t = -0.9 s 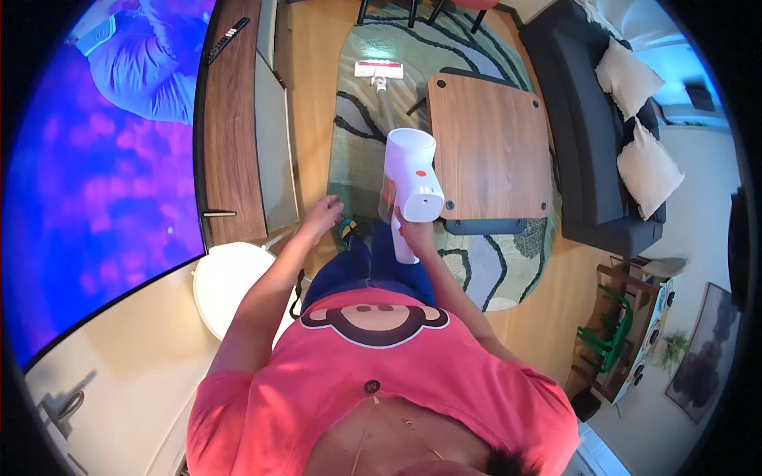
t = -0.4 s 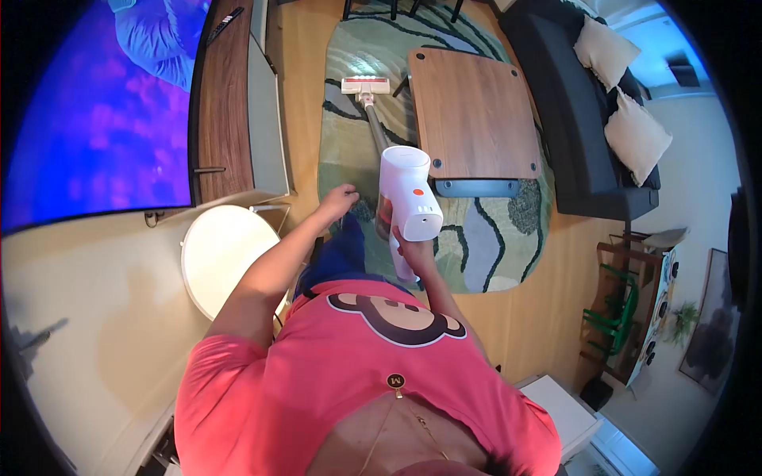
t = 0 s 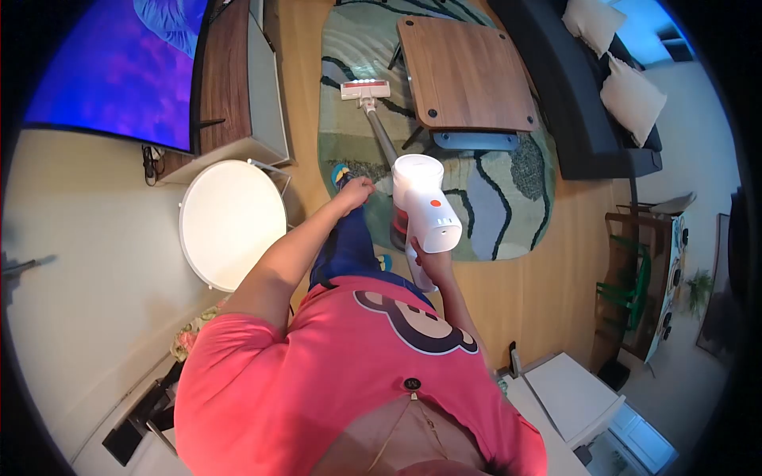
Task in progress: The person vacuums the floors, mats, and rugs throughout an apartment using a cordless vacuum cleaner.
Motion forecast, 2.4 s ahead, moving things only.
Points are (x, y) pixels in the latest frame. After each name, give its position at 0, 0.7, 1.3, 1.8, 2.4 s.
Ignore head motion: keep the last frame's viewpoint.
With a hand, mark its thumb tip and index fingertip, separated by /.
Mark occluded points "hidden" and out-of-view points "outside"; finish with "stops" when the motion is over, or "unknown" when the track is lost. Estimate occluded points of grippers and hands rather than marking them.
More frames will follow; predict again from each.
white cordless stick vacuum: (420, 198) (440, 266) (441, 294) (458, 290) (467, 272)
left hand: (373, 188)/(374, 188) (389, 230)/(388, 229) (382, 236)/(380, 227) (405, 256)/(406, 245) (416, 239)/(430, 229)
right hand: (410, 237)/(419, 231) (431, 316)/(440, 305) (433, 344)/(439, 337) (454, 338)/(456, 344) (461, 328)/(467, 329)

